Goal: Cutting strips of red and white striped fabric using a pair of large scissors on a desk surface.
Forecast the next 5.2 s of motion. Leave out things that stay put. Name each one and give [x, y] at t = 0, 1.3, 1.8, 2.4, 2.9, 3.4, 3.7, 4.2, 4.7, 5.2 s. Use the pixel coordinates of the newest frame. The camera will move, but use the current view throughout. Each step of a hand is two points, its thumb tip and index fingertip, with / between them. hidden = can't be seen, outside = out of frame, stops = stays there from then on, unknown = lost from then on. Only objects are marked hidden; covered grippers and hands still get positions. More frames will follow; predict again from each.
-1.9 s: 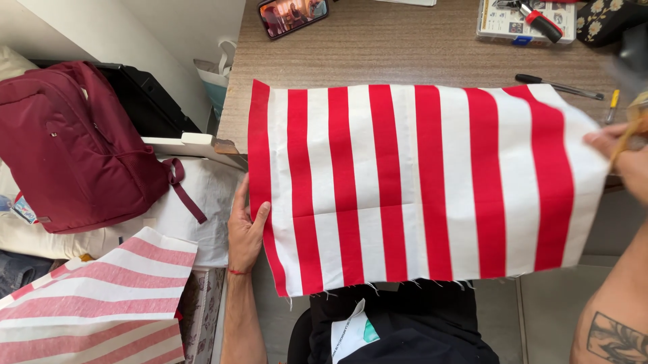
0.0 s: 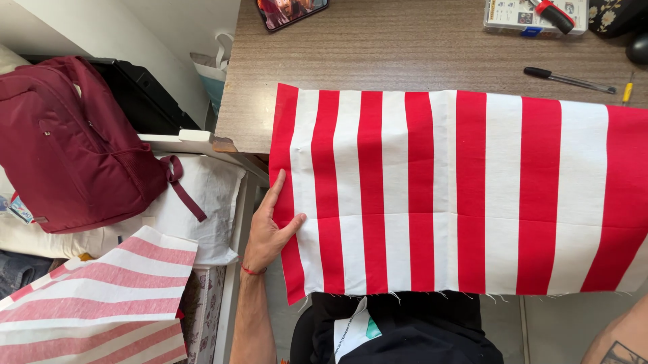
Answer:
red and white striped fabric: [461, 192] [494, 85] [488, 76] [433, 82] [439, 85] [439, 71] [478, 90] [484, 93] [482, 92] [433, 110]
large gold-handled scissors: hidden hidden hidden [545, 96] [462, 128] [461, 139] outside [504, 218] [390, 256] [357, 241]
left hand: [303, 215]/[283, 170] [374, 100]/[352, 37] [378, 112]/[361, 49] [375, 107]/[364, 66] [390, 108]/[372, 92] [401, 42]/[392, 64] [616, 11]/[602, 31] [532, 197]/[529, 185] [341, 186]/[349, 142] [339, 165]/[339, 190]

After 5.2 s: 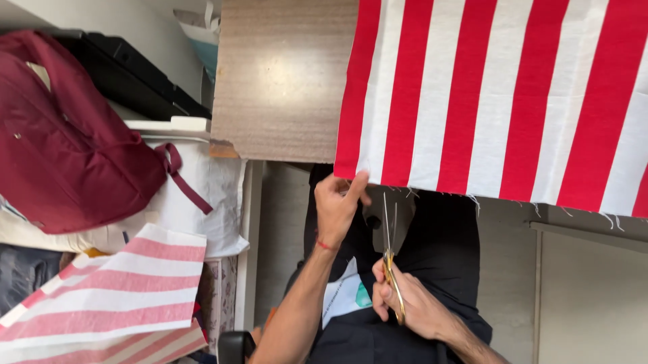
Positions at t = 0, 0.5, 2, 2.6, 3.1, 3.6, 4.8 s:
red and white striped fabric: [496, 101] [479, 132] [472, 150] [469, 148] [470, 151] stops
large gold-handled scissors: [389, 259] [390, 272] [398, 266] [398, 265] [401, 260] [402, 259] [405, 249]
left hand: [367, 171]/[365, 197] [378, 197]/[377, 214] [391, 221]/[384, 238] [390, 221]/[379, 238] [393, 230]/[379, 243] [392, 233]/[379, 243] [395, 238]/[378, 248]
right hand: [381, 286]/[380, 288] [382, 300]/[387, 304] [383, 294]/[393, 301] [384, 296]/[395, 304] [387, 291]/[398, 303] [389, 291]/[397, 301] [393, 280]/[402, 292]

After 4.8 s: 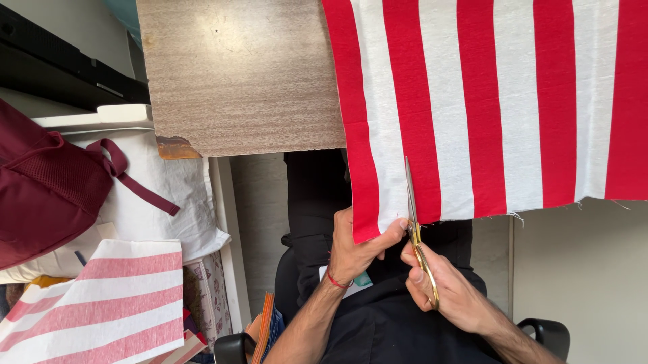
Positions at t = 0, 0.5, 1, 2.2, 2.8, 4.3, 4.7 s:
red and white striped fabric: [491, 109] [489, 105] [492, 104] [487, 103] [490, 104] [470, 120] [469, 120]
large gold-handled scissors: [415, 231] [415, 230] [415, 225] [417, 217] [418, 217] [410, 220] [409, 220]
left hand: [405, 222]/[386, 235] [404, 217]/[410, 219] [406, 224]/[411, 203] [405, 228]/[401, 208] [407, 231]/[404, 214] [403, 250]/[401, 231] [402, 252]/[397, 233]
right hand: [410, 270]/[415, 276] [405, 267]/[415, 277] [410, 261]/[418, 272] [410, 256]/[417, 268] [413, 256]/[422, 268] [404, 261]/[415, 269] [401, 260]/[416, 269]

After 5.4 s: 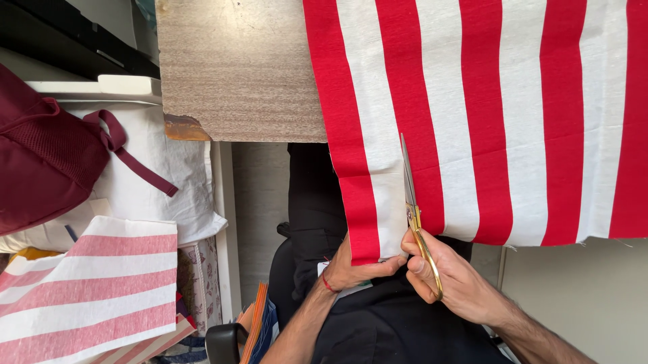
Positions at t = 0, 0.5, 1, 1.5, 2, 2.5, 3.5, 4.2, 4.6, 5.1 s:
red and white striped fabric: [484, 123] [482, 123] [481, 120] [480, 113] [497, 92] [521, 96] [537, 90] [545, 90] [546, 93] [539, 95]
large gold-handled scissors: [413, 214] [415, 206] [415, 200] [415, 191] [414, 180] [416, 167] [420, 146] [422, 138] [423, 135] [421, 129]
left hand: [403, 258]/[404, 236] [402, 259]/[401, 230] [403, 258]/[403, 231] [403, 257]/[401, 230] [401, 255]/[401, 226] [401, 252]/[395, 213] [403, 247]/[395, 210] [410, 255]/[413, 214] [410, 256]/[414, 215] [409, 257]/[413, 220]
right hand: [406, 258]/[417, 268] [416, 246]/[417, 259] [407, 244]/[422, 253] [407, 233]/[421, 244] [410, 216]/[416, 231] [413, 203]/[415, 217] [413, 183]/[405, 199] [416, 175]/[411, 193] [412, 169]/[420, 189] [416, 166]/[415, 185]

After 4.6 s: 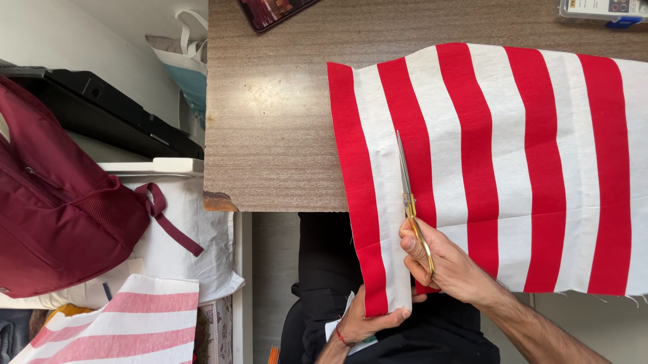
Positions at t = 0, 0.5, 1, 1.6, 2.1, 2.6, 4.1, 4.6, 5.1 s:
red and white striped fabric: [496, 174] [493, 175] [492, 176] [500, 165] [529, 145] [549, 143] [551, 126] [571, 125] [570, 127]
large gold-handled scissors: [410, 204] [408, 199] [409, 200] [411, 156] [424, 116] [423, 118] [415, 127] [429, 120] [428, 120]
left hand: [409, 313]/[413, 274] [410, 315]/[413, 279] [408, 315]/[411, 279] [411, 297]/[416, 272] [322, 270]/[309, 227] [400, 25]/outside [414, 64]/outside [429, 79]/outside [423, 82]/outside
right hand: [402, 233]/[413, 250] [405, 231]/[408, 246] [406, 233]/[408, 249] [407, 191]/[408, 207] [426, 138]/[430, 167] [422, 140]/[419, 170] [399, 165]/[387, 171] [439, 164]/[379, 146] [433, 164]/[381, 137]

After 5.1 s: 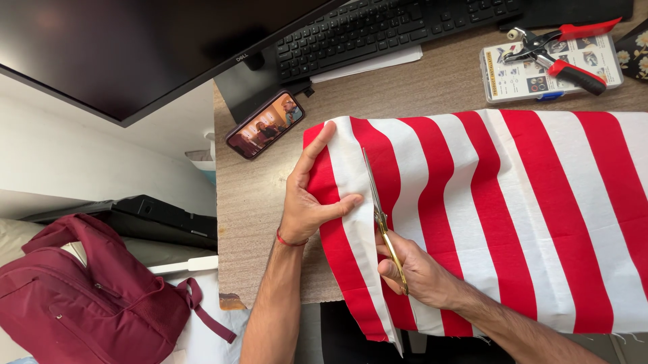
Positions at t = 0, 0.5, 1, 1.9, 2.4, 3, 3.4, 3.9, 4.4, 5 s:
red and white striped fabric: [486, 222] [486, 221] [487, 225] [490, 225] [491, 226] [493, 225] [499, 228] [497, 225] [500, 225] [533, 231]
large gold-handled scissors: [381, 219] [381, 222] [385, 218] [386, 216] [388, 212] [387, 210] [390, 196] [387, 194] [388, 193] [389, 180]
left hand: [362, 197]/[329, 129] [362, 200]/[329, 131] [366, 210]/[340, 137] [367, 212]/[345, 141] [368, 213]/[345, 143] [366, 213]/[343, 142] [369, 220]/[348, 144] [366, 218]/[345, 144] [366, 218]/[344, 144] [362, 208]/[336, 136]
right hand: [382, 265]/[351, 233] [381, 265]/[356, 249] [385, 260]/[360, 233] [388, 260]/[367, 247] [388, 259]/[382, 250] [385, 256]/[390, 250] [389, 245]/[375, 236] [385, 243]/[377, 234] [387, 241]/[379, 233] [381, 215]/[379, 222]

